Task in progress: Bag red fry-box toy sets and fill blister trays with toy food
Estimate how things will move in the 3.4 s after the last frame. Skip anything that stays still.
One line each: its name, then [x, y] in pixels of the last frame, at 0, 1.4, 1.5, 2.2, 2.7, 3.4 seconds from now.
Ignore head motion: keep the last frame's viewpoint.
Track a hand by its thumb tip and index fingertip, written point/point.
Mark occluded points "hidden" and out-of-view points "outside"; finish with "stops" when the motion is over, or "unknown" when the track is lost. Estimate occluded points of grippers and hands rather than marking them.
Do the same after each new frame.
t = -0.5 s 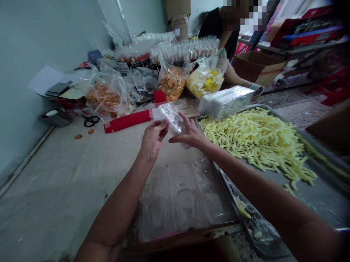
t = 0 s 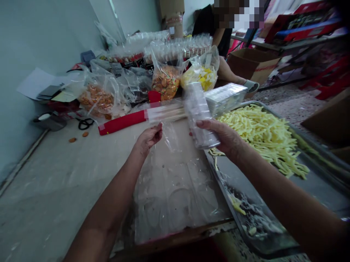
stack of clear blister trays: [199, 116] [180, 109] stops
clear blister tray: [171, 137] [157, 118] [159, 119] [182, 140] stops
left hand: [164, 125]/[159, 129] [138, 108]/[135, 109] [145, 109]/[142, 112] [160, 150]/[162, 142] [164, 151]/[163, 140] [135, 206]/[140, 203]
right hand: [196, 124]/[193, 117] [165, 119]/[160, 111] [167, 126]/[163, 122] [193, 153]/[191, 155] [192, 154]/[189, 158] [251, 179]/[247, 169]

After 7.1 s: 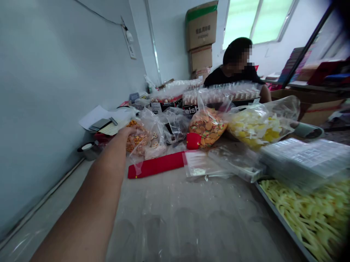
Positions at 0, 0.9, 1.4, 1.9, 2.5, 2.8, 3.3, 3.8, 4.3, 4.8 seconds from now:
handful of orange toy food pieces: hidden [132, 124] [119, 120] [157, 179] [194, 199] [194, 210] [205, 216] [215, 216] [177, 201] [175, 199]
orange toy food piece: hidden hidden hidden hidden [277, 218] [259, 220] hidden hidden hidden hidden
orange toy food piece: hidden hidden hidden hidden hidden hidden hidden hidden [209, 206] [209, 215]

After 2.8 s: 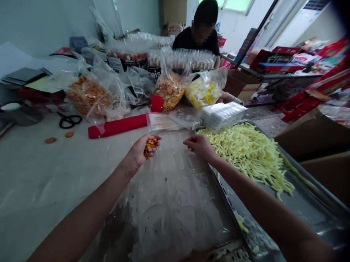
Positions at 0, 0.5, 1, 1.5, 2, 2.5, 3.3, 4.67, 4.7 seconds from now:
handful of orange toy food pieces: [150, 147] [157, 149] [163, 147] [138, 145] [136, 143] [109, 137] [99, 166] [62, 173] [62, 173]
left hand: [154, 139]/[159, 139] [161, 142]/[162, 144] [165, 136]/[167, 140] [140, 137]/[139, 138] [135, 135]/[133, 136] [108, 130]/[108, 131] [104, 155]/[103, 158] [65, 164]/[74, 158] [64, 165]/[73, 158]
right hand: [183, 143]/[185, 144] [183, 146]/[185, 148] [167, 140]/[165, 140] [163, 147]/[162, 147] [154, 147]/[158, 144] [140, 143]/[138, 142] [142, 151]/[142, 153] [113, 159]/[110, 162] [113, 160]/[109, 163]

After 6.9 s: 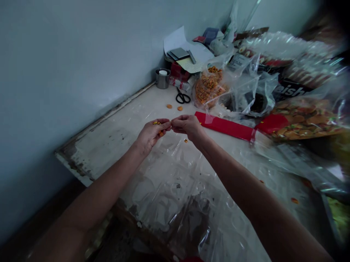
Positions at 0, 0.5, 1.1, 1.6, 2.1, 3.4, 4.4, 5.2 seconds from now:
handful of orange toy food pieces: [160, 130] [143, 127] [143, 128] [119, 122] [123, 123] [105, 128] [99, 133] [97, 115]
orange toy food piece: hidden [168, 129] [150, 122] stops
orange toy food piece: hidden hidden hidden [152, 121] hidden [133, 114] stops
left hand: [172, 123]/[169, 121] [148, 120]/[145, 118] [147, 113]/[144, 116] [121, 107]/[122, 113] [125, 116]/[125, 113] [116, 123]/[118, 124] [104, 124]/[104, 121] [101, 107]/[98, 106]
right hand: [170, 122]/[172, 122] [167, 130]/[165, 132] [145, 116]/[147, 116] [152, 119]/[149, 119] [147, 119]/[149, 116] [137, 108]/[137, 108] [127, 115]/[132, 113] [123, 105]/[122, 105]

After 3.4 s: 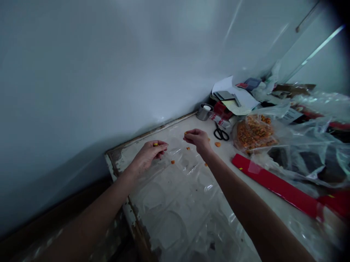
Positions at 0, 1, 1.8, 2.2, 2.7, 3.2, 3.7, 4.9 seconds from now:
handful of orange toy food pieces: [157, 147] [150, 150] [152, 133] [148, 134] [146, 134] [117, 137] [85, 173] [125, 166]
left hand: [169, 146]/[168, 146] [157, 143]/[157, 140] [157, 127]/[156, 126] [152, 129]/[152, 127] [148, 129]/[150, 127] [122, 133]/[124, 131] [95, 159]/[98, 155] [134, 153]/[132, 156]
right hand: [185, 135]/[184, 134] [173, 138]/[177, 137] [173, 129]/[172, 128] [166, 124]/[163, 125] [165, 123]/[167, 122] [137, 126]/[137, 125] [135, 142]/[135, 140] [135, 157]/[135, 151]

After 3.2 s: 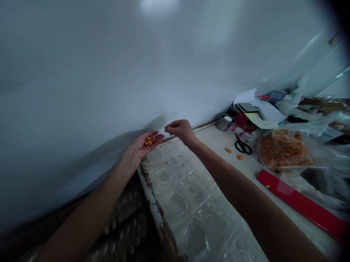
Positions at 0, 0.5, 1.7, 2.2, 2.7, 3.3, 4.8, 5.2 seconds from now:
handful of orange toy food pieces: [149, 140] [123, 169] [158, 167] [153, 169] [153, 170] [170, 177] [187, 192] [191, 195]
left hand: [154, 136]/[156, 135] [132, 157]/[133, 154] [167, 156]/[164, 159] [154, 164]/[159, 159] [157, 163]/[160, 159] [171, 166]/[174, 165] [193, 185]/[197, 179] [196, 188]/[201, 182]
right hand: [168, 132]/[166, 131] [161, 145]/[161, 144] [165, 160]/[165, 154] [173, 163]/[171, 163] [172, 163]/[170, 164] [190, 183]/[189, 181] [212, 205]/[210, 203] [207, 227]/[204, 228]

